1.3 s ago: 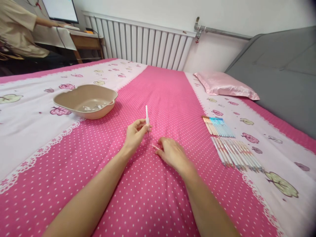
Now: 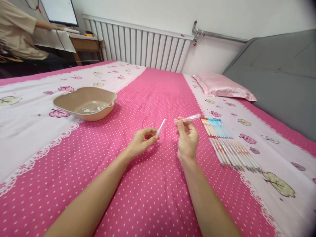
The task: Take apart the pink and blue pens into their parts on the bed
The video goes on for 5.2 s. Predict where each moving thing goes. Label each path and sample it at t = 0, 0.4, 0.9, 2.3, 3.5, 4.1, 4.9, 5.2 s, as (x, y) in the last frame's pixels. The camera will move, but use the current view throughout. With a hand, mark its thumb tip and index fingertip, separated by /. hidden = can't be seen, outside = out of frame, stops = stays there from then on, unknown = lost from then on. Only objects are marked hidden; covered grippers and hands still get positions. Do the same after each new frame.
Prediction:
white pen refill: (161, 126) (165, 131) (166, 131) hidden hidden hidden hidden hidden
pink pen barrel: (188, 118) (185, 117) (181, 117) (170, 120) (168, 119) stops
right hand: (180, 121)/(178, 120) (178, 122)/(176, 118) (174, 123)/(173, 116) (167, 126)/(165, 117) (164, 127)/(162, 118) (164, 128)/(161, 122) (165, 127)/(165, 116) (164, 128)/(163, 117)

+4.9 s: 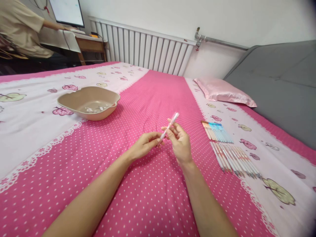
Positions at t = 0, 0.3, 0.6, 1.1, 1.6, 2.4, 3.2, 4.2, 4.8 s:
left hand: (163, 140)/(165, 143) (163, 140)/(165, 143) (164, 140)/(166, 141) (165, 144)/(165, 143) (165, 144)/(166, 143) (165, 146)/(165, 145) (162, 143)/(163, 146) stops
right hand: (167, 129)/(169, 118) (167, 130)/(166, 119) (166, 130)/(166, 122) (164, 132)/(167, 126) (163, 133)/(164, 125) (163, 134)/(167, 125) (164, 133)/(167, 124) stops

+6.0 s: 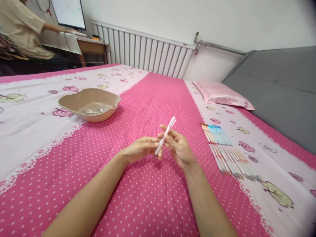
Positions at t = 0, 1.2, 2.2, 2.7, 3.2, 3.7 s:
pink pen barrel: (169, 128) (174, 126) (180, 124) (179, 124) (175, 123) (174, 123)
pink pen grip section: (159, 147) (162, 142) (166, 140) (166, 140) (165, 141) (172, 139)
left hand: (160, 144)/(167, 148) (161, 144)/(168, 150) (162, 146)/(163, 156) (162, 148)/(163, 156) (164, 149)/(165, 156) (162, 145)/(161, 143)
right hand: (165, 136)/(162, 125) (169, 133)/(168, 125) (175, 131)/(175, 124) (174, 131)/(173, 125) (171, 130)/(168, 126) (173, 129)/(169, 129)

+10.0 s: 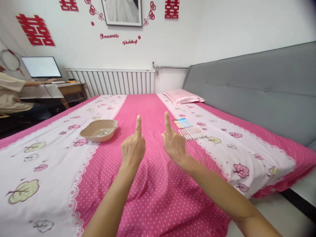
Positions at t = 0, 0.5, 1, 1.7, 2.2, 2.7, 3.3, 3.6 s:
bunch of pink pens: hidden hidden (187, 132) (184, 125) (147, 129) (150, 131) (148, 139) (148, 139)
left hand: (140, 136)/(135, 120) (133, 158)/(127, 150) (133, 157)/(127, 150) (133, 155)/(128, 150) (148, 128)/(151, 131) (150, 135)/(150, 134) (147, 130)/(147, 128) (147, 132)/(146, 131)
right hand: (165, 134)/(167, 116) (181, 137)/(188, 130) (185, 133)/(188, 132) (181, 126)/(183, 126) (146, 132)/(146, 131) (148, 135)/(148, 133) (147, 128)/(148, 130) (148, 125)/(150, 128)

